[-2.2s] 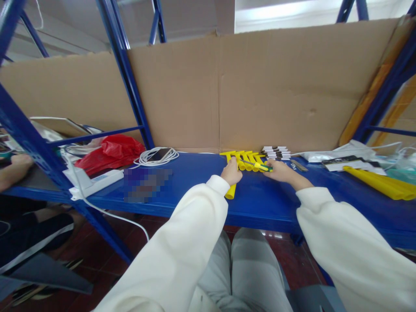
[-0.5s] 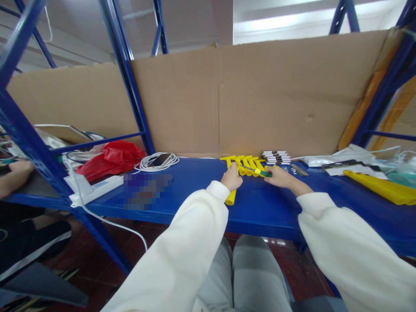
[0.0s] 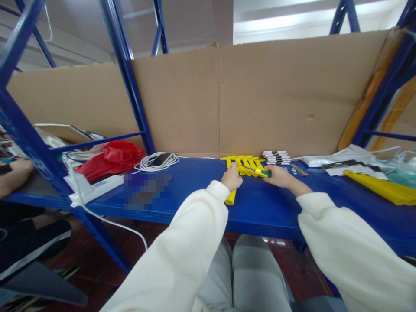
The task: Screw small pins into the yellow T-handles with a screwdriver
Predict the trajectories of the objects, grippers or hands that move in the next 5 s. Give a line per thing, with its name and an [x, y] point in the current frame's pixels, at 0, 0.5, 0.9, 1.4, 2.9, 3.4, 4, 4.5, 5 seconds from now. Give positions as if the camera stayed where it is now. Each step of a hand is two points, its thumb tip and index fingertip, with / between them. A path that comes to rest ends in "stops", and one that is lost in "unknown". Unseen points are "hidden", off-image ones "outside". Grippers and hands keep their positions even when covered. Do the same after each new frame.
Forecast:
yellow T-handle scraper: [232, 185] [232, 185] [232, 185] [232, 185] [240, 185] stops
small metal screw: hidden hidden hidden hidden [253, 167] [254, 167] [276, 159] [295, 173] hidden
left hand: [238, 177]/[240, 166] [237, 178]/[240, 166] [238, 177]/[240, 166] [237, 177]/[240, 166] [247, 179]/[254, 164] [248, 180]/[255, 165] [244, 175]/[247, 160] stops
right hand: [265, 178]/[264, 175] [265, 178]/[264, 177] [265, 177]/[263, 176] [268, 180]/[267, 177] [252, 167]/[254, 171] [254, 168]/[255, 171] [275, 161]/[273, 163] [295, 175]/[294, 175] [289, 166]/[287, 167]

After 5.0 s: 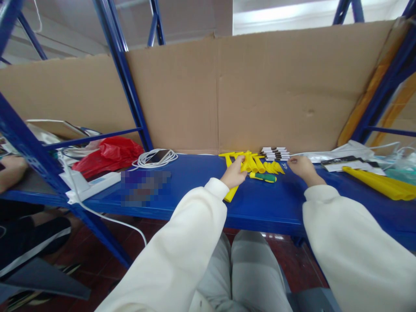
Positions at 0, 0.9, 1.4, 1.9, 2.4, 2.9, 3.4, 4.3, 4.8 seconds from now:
grey metal blade: hidden [256, 157] [299, 165] stops
left hand: [246, 172]/[248, 157] [252, 172]/[253, 159] [250, 172]/[249, 157] [251, 172]/[250, 158] [249, 172]/[253, 156] [241, 177]/[257, 171] [241, 177]/[257, 170] [241, 175]/[254, 168] [242, 175]/[250, 172]
right hand: [288, 162]/[286, 163] [260, 164]/[265, 166] [304, 167]/[304, 164] unknown

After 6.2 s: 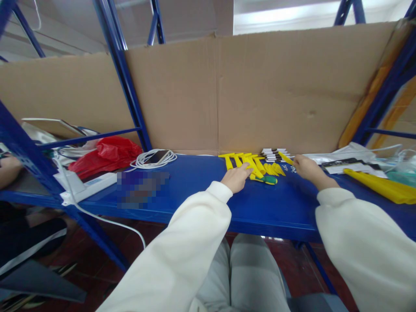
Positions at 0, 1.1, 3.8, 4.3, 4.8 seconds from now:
yellow T-handle scraper: [243, 176] [243, 177] [243, 175] [247, 168] [260, 162]
flat yellow clamp plate: [287, 159] [274, 152] [278, 170] stops
left hand: [242, 176]/[252, 170] [242, 177]/[253, 170] [242, 176]/[252, 164] [241, 172]/[250, 154] [253, 184]/[261, 175]
right hand: [292, 163]/[291, 165] [275, 160]/[277, 158] unknown

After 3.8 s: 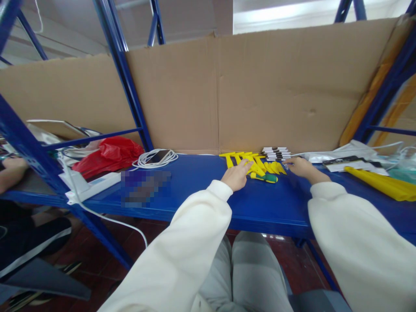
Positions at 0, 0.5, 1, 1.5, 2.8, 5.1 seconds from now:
yellow T-handle scraper: [243, 174] [248, 167] [260, 161] [223, 152] [222, 161] [220, 159]
left hand: [243, 175]/[253, 163] [242, 170]/[250, 152] [253, 183]/[261, 174] [238, 168]/[231, 158] [225, 172]/[227, 164] [236, 162]/[235, 146]

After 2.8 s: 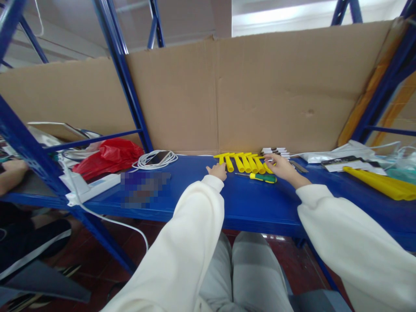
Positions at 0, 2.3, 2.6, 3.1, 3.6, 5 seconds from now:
yellow T-handle scraper: hidden [328, 136] [286, 118] [242, 153] [241, 155] [236, 158]
black and white packaging card: hidden [328, 125] [285, 104] [239, 144] [240, 146] [236, 153]
left hand: [225, 172]/[226, 165] [235, 162]/[234, 147] [236, 158]/[231, 142] [230, 152]/[232, 149] [226, 149]/[224, 146] [239, 155]/[238, 154]
right hand: [265, 162]/[260, 158] [321, 144]/[331, 133] [283, 128]/[294, 111] [243, 158]/[245, 141] [243, 159]/[247, 144] [237, 163]/[241, 147]

